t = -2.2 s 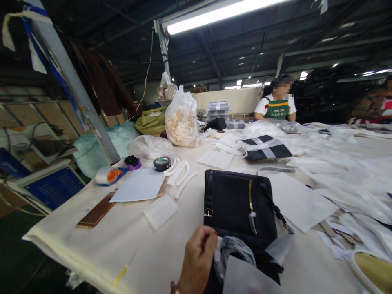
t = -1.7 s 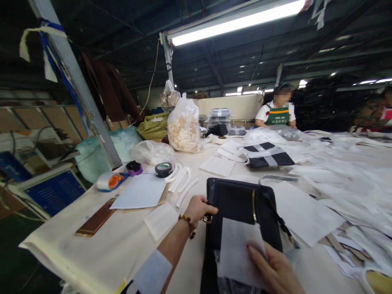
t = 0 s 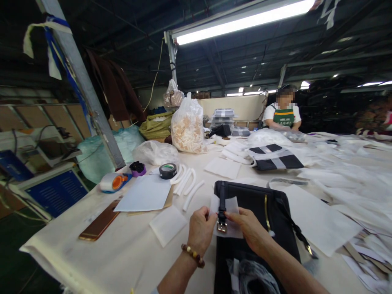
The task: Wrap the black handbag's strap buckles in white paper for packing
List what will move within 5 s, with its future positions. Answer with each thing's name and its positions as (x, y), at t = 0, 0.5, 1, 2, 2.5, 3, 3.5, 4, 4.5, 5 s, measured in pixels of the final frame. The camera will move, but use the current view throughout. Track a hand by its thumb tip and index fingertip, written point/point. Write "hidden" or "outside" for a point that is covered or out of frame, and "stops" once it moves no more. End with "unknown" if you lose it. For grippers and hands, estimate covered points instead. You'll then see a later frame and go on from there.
black handbag strap with gold buckle: (222, 214) (224, 214) (222, 194) (221, 215) (221, 215) (223, 215) (222, 216) (222, 194) stops
left hand: (216, 214)/(211, 223) (222, 208)/(216, 215) (229, 209)/(222, 215) (218, 209)/(220, 211) (217, 202)/(216, 211) (223, 211)/(221, 213) (220, 203)/(223, 219) (222, 202)/(227, 215) (223, 207)/(223, 217) (222, 207)/(222, 218)
right hand: (224, 214)/(222, 213) (225, 215)/(225, 217) (224, 217)/(223, 217) (234, 225)/(231, 220) (224, 216)/(224, 213) (224, 215)/(225, 213) (225, 216)/(226, 214) (227, 216)/(228, 215) (228, 219)/(227, 217) (226, 220)/(222, 219)

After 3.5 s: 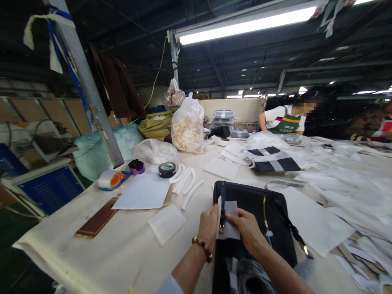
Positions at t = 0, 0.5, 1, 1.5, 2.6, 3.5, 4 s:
white wrapping paper sheet: (227, 220) (229, 220) (229, 218) (225, 216) (223, 213) (220, 217) (220, 212)
black handbag strap with gold buckle: (222, 215) (223, 194) stops
left hand: (220, 203)/(222, 218) (221, 202)/(226, 215) (223, 207)/(223, 217) (222, 206)/(221, 217) (226, 207)/(225, 217) (220, 207)/(222, 213) (216, 214)/(221, 215)
right hand: (225, 215)/(225, 213) (227, 215)/(227, 215) (227, 218)/(226, 217) (226, 220)/(222, 219) (224, 241)/(216, 219) (220, 204)/(223, 210) (220, 206)/(224, 211)

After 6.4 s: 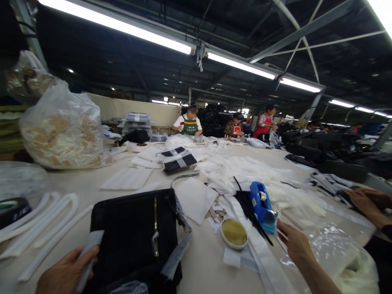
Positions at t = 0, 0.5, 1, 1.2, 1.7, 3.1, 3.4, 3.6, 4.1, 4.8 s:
white wrapping paper sheet: hidden hidden (105, 237) (110, 232) (109, 232) (120, 228) (117, 229) (110, 234) (106, 238) (101, 250)
piece of clear tape: hidden (278, 229) (143, 235) (90, 235) (88, 220) (121, 224) (121, 226) hidden hidden hidden
right hand: (277, 219)/(276, 221) (278, 226)/(279, 233) (145, 235)/(156, 242) (87, 233)/(103, 238) (85, 219)/(104, 219) (110, 218)/(114, 223) (111, 214)/(117, 215) unknown

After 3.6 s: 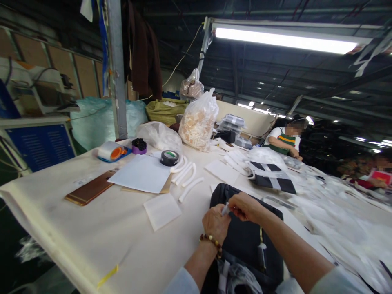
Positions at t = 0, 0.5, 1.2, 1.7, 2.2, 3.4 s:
white wrapping paper sheet: (225, 211) (222, 212) (218, 217) (217, 220) stops
left hand: (225, 217)/(229, 213) (225, 216)/(228, 211) (221, 211)/(224, 215) (222, 213)/(225, 217) (226, 218)/(225, 219) (214, 222)/(215, 224)

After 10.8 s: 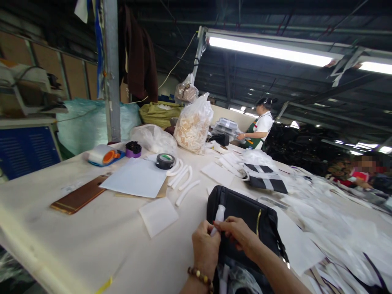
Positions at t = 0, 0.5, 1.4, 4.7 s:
white wrapping paper sheet: (158, 216) (158, 216) (160, 211) outside
left hand: (217, 229)/(216, 236) (216, 232)/(208, 232) (163, 222)/(162, 213) (274, 243)/(269, 240)
right hand: (215, 223)/(223, 228) (216, 228)/(215, 233) (278, 242)/(277, 246) outside

